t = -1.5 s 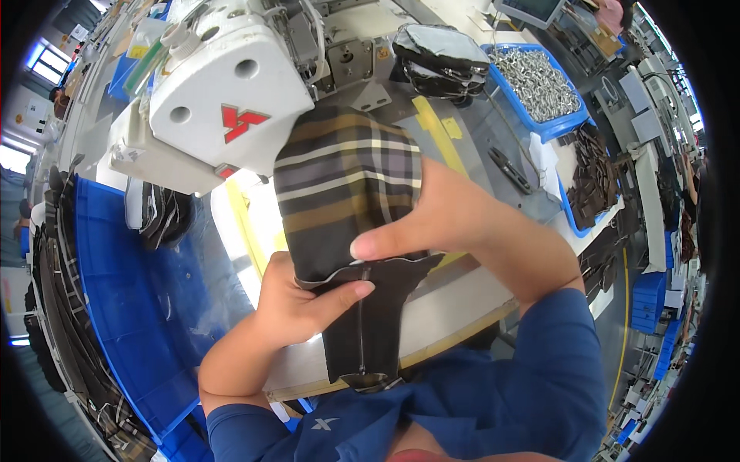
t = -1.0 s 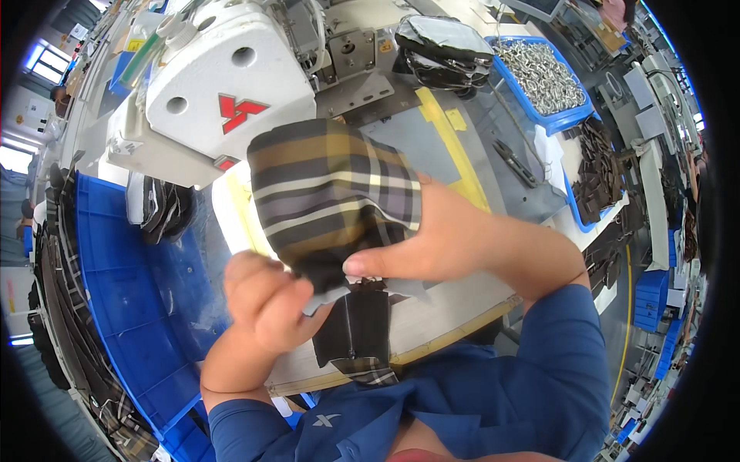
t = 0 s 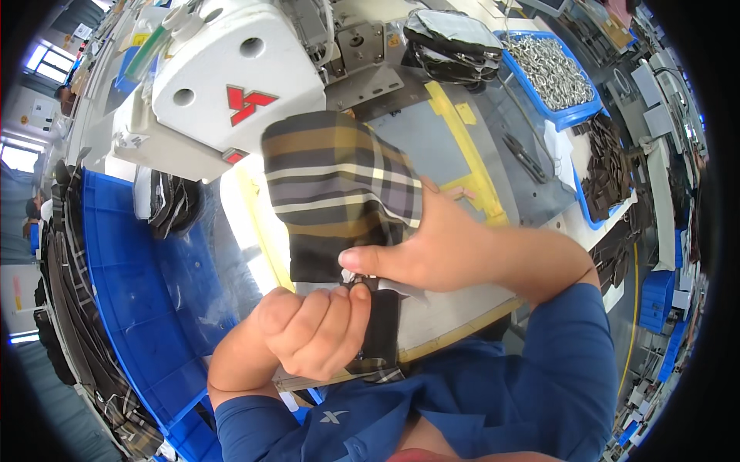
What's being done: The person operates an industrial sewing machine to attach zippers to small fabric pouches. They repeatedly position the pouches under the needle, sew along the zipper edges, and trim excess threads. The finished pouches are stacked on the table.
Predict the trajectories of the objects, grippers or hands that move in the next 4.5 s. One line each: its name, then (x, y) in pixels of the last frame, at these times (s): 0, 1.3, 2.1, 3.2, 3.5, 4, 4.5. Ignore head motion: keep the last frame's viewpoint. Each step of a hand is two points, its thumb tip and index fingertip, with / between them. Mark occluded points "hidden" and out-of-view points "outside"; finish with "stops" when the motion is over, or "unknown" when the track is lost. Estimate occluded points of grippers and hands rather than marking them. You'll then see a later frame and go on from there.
long black and plaid zippered fabric panel: (347, 240) (339, 281) (349, 294) (341, 299) (343, 298) (355, 306) (353, 285)
left hand: (333, 291)/(356, 292) (345, 305)/(353, 325) (317, 340)/(303, 312) (316, 311)/(316, 309) (312, 306)/(315, 305) (342, 311)/(330, 319) (339, 298)/(342, 286)
right hand: (348, 253)/(338, 206) (388, 285)/(373, 276) (393, 306)/(382, 291) (385, 314)/(376, 305) (389, 320)/(378, 308) (391, 319)/(379, 308) (385, 301)/(379, 283)

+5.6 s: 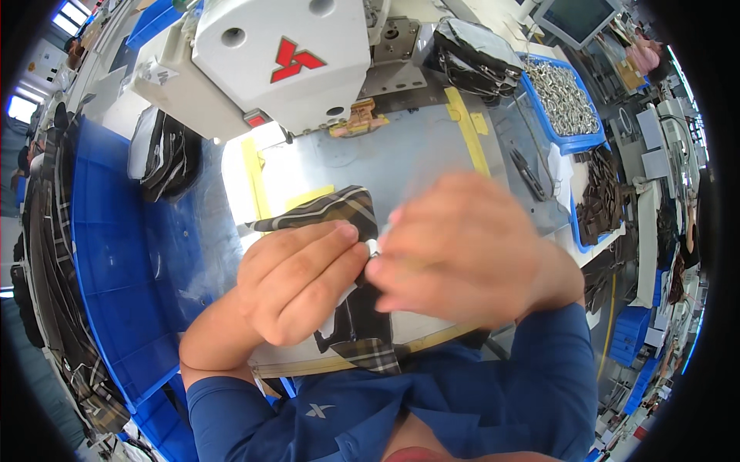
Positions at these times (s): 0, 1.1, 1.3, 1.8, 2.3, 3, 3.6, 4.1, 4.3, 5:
long black and plaid zippered fabric panel: (356, 289) (361, 311) (355, 300) (388, 241) (389, 236) (387, 220) (391, 236) stops
left hand: (347, 258)/(352, 242) (355, 286)/(354, 277) (347, 251)/(344, 231) (365, 210)/(333, 149) (383, 223)/(362, 152) (387, 231)/(365, 162) (382, 230)/(365, 163) stops
right hand: (413, 257)/(399, 239) (387, 292)/(383, 277) (374, 260)/(374, 238) (371, 143)/(382, 132) (374, 145)/(387, 133) (387, 145)/(394, 137) (378, 194)/(375, 159) stops

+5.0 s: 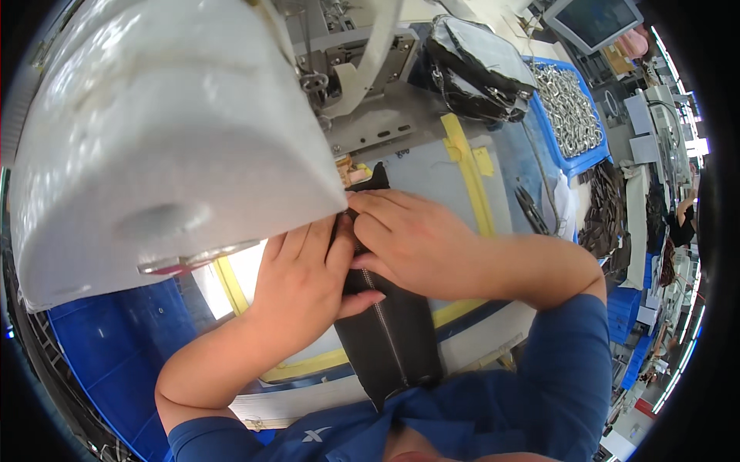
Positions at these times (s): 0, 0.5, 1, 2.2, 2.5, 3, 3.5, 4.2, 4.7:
long black and plaid zippered fabric panel: (379, 310) (376, 298) (378, 300) (383, 311) (384, 310) (384, 310) (380, 305) (358, 311) (352, 311)
small brown leather tab: hidden hidden (580, 174) (353, 214) (349, 217) (347, 214) hidden hidden hidden
left hand: (368, 297)/(345, 223) (354, 291)/(331, 219) (355, 279)/(334, 218) (377, 301)/(369, 264) (377, 300)/(369, 265) (376, 301)/(368, 264) (364, 279)/(343, 222) (349, 277)/(314, 224) (349, 281)/(313, 238)
right hand: (362, 263)/(360, 224) (447, 227)/(457, 194) (580, 184)/(585, 179) (373, 221)/(365, 207) (373, 229)/(363, 215) (374, 227)/(356, 209) (372, 229)/(357, 213) (351, 217)/(334, 208) (351, 225)/(332, 212)

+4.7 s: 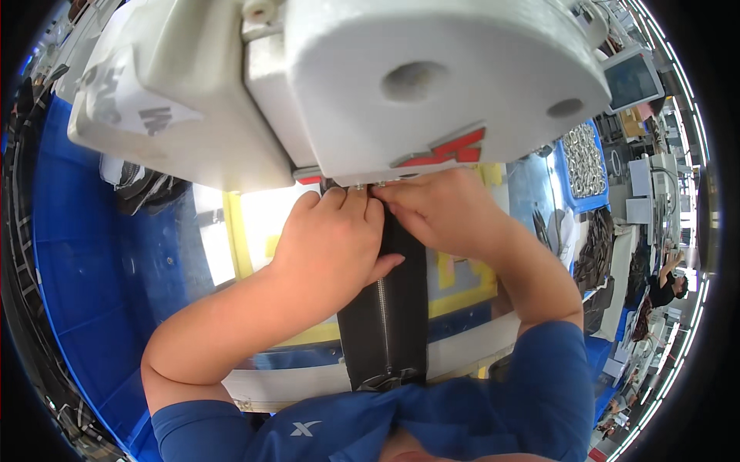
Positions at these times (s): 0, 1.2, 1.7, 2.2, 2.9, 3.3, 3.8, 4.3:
long black and plaid zippered fabric panel: (385, 291) (400, 284) (407, 276) (410, 279) (416, 289) stops
silver metal ring: hidden hidden (575, 166) (585, 162) (407, 208) (398, 199) hidden hidden
left hand: (385, 262)/(362, 214) (385, 272)/(376, 200) (391, 263)/(390, 211) (396, 263)/(395, 218) (403, 267)/(402, 214) (396, 271)/(397, 211) (397, 270)/(399, 206) (401, 268)/(400, 203)
right hand: (400, 209)/(384, 195) (405, 217)/(388, 199) (569, 172)/(569, 162) (576, 165)/(579, 161) (422, 204)/(414, 200) (421, 207)/(416, 200) (414, 184)/(410, 174) (434, 217)/(413, 189)

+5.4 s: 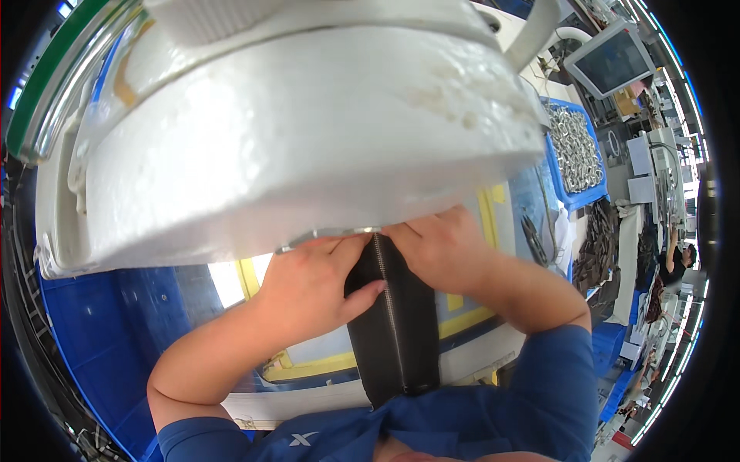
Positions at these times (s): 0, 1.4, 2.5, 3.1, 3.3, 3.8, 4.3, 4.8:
long black and plaid zippered fabric panel: (391, 310) (367, 315) (366, 319) (369, 327) (369, 325) (368, 322) (369, 322) (358, 306)
left hand: (370, 290)/(363, 234) (347, 272)/(334, 226) (358, 281)/(335, 221) (379, 309)/(332, 214) (373, 301)/(335, 210) (367, 301)/(332, 213) (369, 292)/(338, 215) (107, 220)/(105, 218)
right hand: (402, 242)/(386, 210) (374, 243)/(368, 224) (368, 259)/(360, 216) (357, 272)/(353, 211) (356, 273)/(355, 209) (352, 282)/(355, 211) (354, 277)/(356, 211) (344, 276)/(355, 205)

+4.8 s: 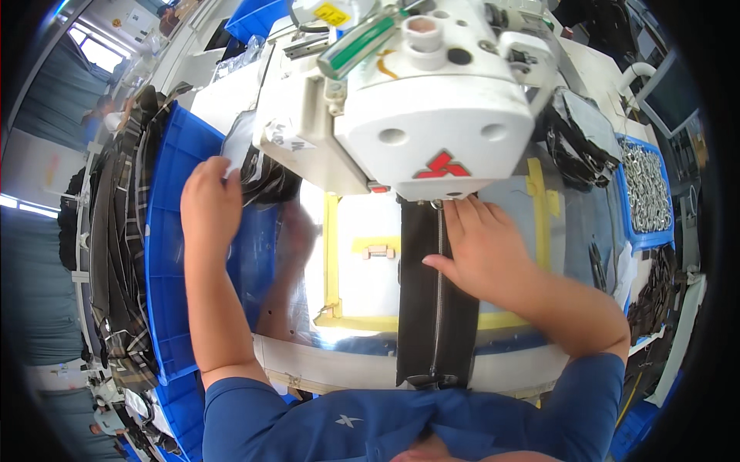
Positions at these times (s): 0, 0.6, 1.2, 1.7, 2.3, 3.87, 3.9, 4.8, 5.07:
long black and plaid zippered fabric panel: (437, 291) (439, 336) stops
small zippered pouch with gray lining: (239, 148) (308, 256) (441, 282) (440, 274) (436, 284) (434, 291) (434, 292) (432, 247) (428, 242)
left hand: (236, 171)/(233, 169) (253, 243)/(267, 217) (409, 260)/(400, 251) (419, 246)/(417, 238) (418, 256)/(422, 241) (419, 256)/(421, 251) (419, 255)/(420, 251) (396, 201)/(395, 193) (391, 204)/(395, 188)
right hand: (432, 261)/(453, 202) (417, 322)/(414, 233) (469, 271)/(461, 238) (456, 245)/(454, 236) (456, 268)/(452, 250) (443, 255)/(443, 249) (443, 254)/(443, 249) (449, 193)/(462, 196) (450, 189)/(460, 192)

